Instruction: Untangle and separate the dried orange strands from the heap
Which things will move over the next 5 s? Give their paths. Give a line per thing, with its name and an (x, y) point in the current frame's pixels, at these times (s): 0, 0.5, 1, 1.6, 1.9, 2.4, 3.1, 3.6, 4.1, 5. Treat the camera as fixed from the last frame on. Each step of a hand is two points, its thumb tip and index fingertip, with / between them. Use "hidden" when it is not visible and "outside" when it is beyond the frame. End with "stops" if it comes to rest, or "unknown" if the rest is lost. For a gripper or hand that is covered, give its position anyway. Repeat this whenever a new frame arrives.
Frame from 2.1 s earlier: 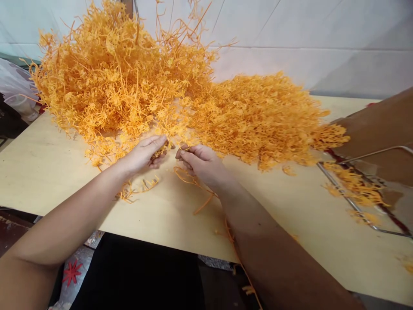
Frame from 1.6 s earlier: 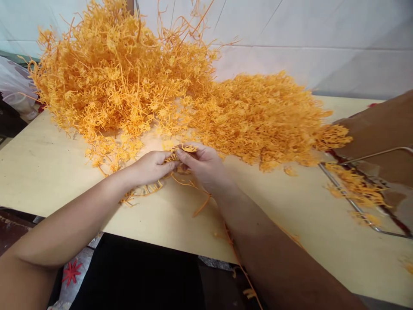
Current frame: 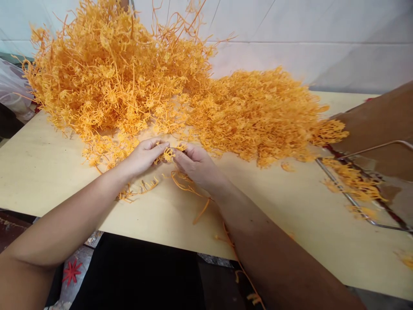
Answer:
small bunch of orange florets: (163, 154) (151, 150) (163, 150) (162, 162) (162, 163) (160, 168) (162, 153) (161, 151) (160, 149) (299, 65)
left hand: (172, 145)/(169, 152) (163, 140)/(156, 145) (181, 150)/(172, 158) (176, 149)/(175, 161) (179, 154)/(176, 161) (185, 156)/(177, 167) (183, 159)/(173, 157) (176, 152)/(165, 159) (173, 150)/(159, 155) (294, 68)/(300, 77)
right hand: (167, 150)/(180, 161) (181, 146)/(188, 161) (173, 143)/(180, 154) (171, 142)/(178, 156) (172, 143)/(177, 158) (182, 141)/(188, 162) (168, 163)/(181, 170) (167, 168)/(176, 173) (160, 166)/(168, 172) (164, 151)/(174, 159)

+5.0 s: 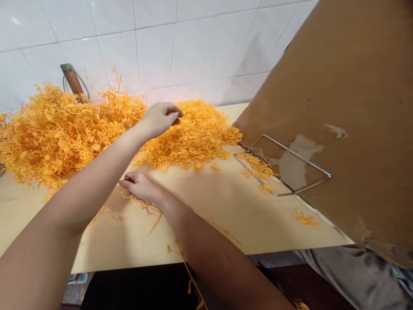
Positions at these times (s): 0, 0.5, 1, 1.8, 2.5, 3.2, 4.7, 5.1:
thin orange branched strand: (155, 212) (169, 202) (177, 196) outside hidden hidden hidden hidden
long forked orange strand: (96, 225) (96, 225) (96, 225) (96, 225) (96, 225) (97, 225) (191, 191) (169, 199)
left hand: (175, 120)/(182, 122) (150, 174)/(145, 164) (157, 167)/(156, 170) (3, 306)/outside unknown
right hand: (118, 184)/(128, 188) (169, 132)/(161, 153) (174, 128)/(158, 149) (142, 172)/(148, 179) (144, 180)/(148, 184) (132, 181)/(141, 187) (168, 163)/(187, 170) (143, 180)/(148, 181)

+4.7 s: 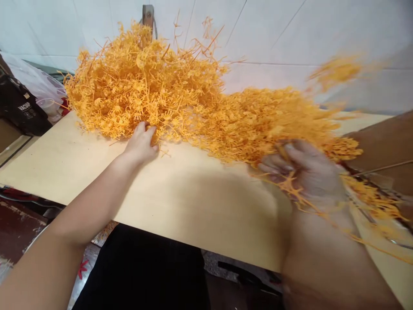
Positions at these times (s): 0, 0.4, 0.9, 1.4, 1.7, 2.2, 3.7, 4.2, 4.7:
long forked orange strand: (297, 189) (252, 189) (246, 187) (257, 188) (256, 186) (243, 192) (227, 219) (229, 222) (230, 208)
left hand: (158, 146)/(156, 128) (169, 135)/(169, 113) (200, 168)/(204, 146) (203, 166)/(206, 135) (199, 142)/(195, 147) (191, 131)/(184, 139) (191, 154)/(189, 158) (191, 161)/(189, 164) (177, 148)/(180, 147)
right hand: (280, 145)/(296, 163) (222, 157)/(217, 161) (234, 159)/(230, 158) (251, 152)/(246, 154) (262, 152)/(255, 156) (229, 165)/(224, 168) (195, 173)/(203, 182) (193, 176)/(205, 184) (206, 161)/(206, 168)

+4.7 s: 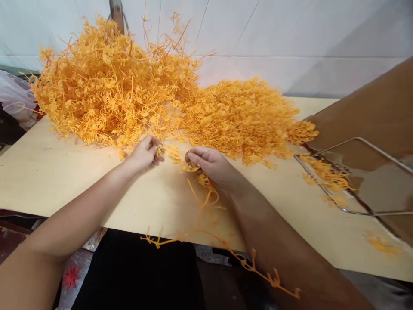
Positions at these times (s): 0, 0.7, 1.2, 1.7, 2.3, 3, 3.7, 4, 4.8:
long forked orange strand: (206, 200) (202, 207) (200, 209) (197, 210) (194, 201) (194, 202) (182, 207) stops
small bunch of orange florets: (160, 152) (164, 152) (164, 154) (159, 149) (162, 149) (161, 152) (158, 151) (160, 151) (168, 157)
left hand: (156, 146)/(159, 145) (171, 145)/(167, 154) (168, 145)/(165, 153) (160, 143)/(161, 146) (160, 154)/(170, 142) (173, 143)/(166, 148) (163, 136)/(160, 144) (169, 139)/(165, 147) (181, 146)/(172, 158)
right hand: (182, 156)/(183, 164) (178, 156)/(186, 168) (172, 164)/(181, 174) (178, 159)/(182, 171) (179, 152)/(184, 162) (178, 152)/(185, 164) (172, 159)/(175, 167) (180, 156)/(178, 157) (173, 157)/(175, 162)

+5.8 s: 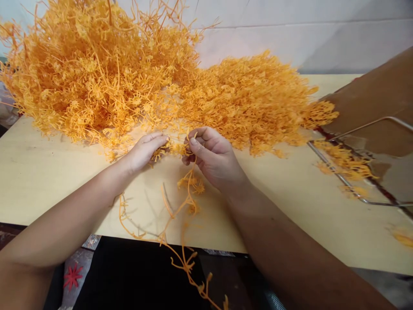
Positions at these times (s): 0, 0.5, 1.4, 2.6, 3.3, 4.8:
long forked orange strand: (183, 203) (184, 201) (185, 208) (186, 210) (180, 193) (243, 223)
small bunch of orange florets: (160, 151) (161, 149) (162, 144) (161, 145) (170, 155) (169, 144)
left hand: (169, 139)/(171, 145) (165, 142)/(172, 143) (172, 141)/(169, 148) (180, 149)/(173, 150) (188, 159)/(181, 164) (169, 144)/(175, 141)
right hand: (187, 138)/(191, 141) (182, 140)/(189, 141) (170, 148)/(182, 166) (174, 146)/(179, 160) (198, 125)/(198, 141) (274, 98)/(263, 138)

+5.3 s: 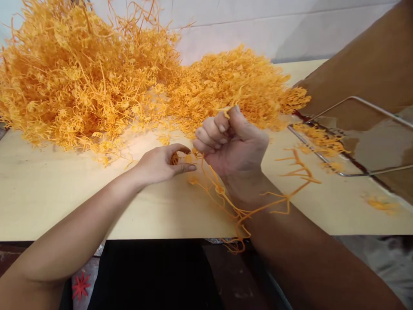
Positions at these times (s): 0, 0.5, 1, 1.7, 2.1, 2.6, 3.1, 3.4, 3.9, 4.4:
long forked orange strand: (236, 209) (215, 210) (242, 233) (226, 211) (214, 205) (218, 208) (223, 215) (240, 223) (239, 185) (214, 161)
small bunch of orange florets: (175, 158) (175, 156) (185, 172) hidden hidden (172, 158) (166, 161) (156, 173) (180, 126) hidden
left hand: (196, 170)/(190, 156) (194, 160)/(195, 157) (187, 175)/(179, 183) (201, 191)/(202, 186) (182, 165)/(179, 162) (176, 166)/(176, 165) (180, 169)/(177, 176) (189, 171)/(168, 181) (204, 103)/(191, 119) unknown
right hand: (230, 97)/(225, 134) (231, 96)/(219, 140) (188, 134)/(206, 154) (208, 113)/(216, 135) (176, 162)/(190, 160) (175, 172)/(184, 174) (179, 153)/(186, 164) (208, 135)/(221, 158) (225, 105)/(227, 129) (231, 99)/(228, 121)

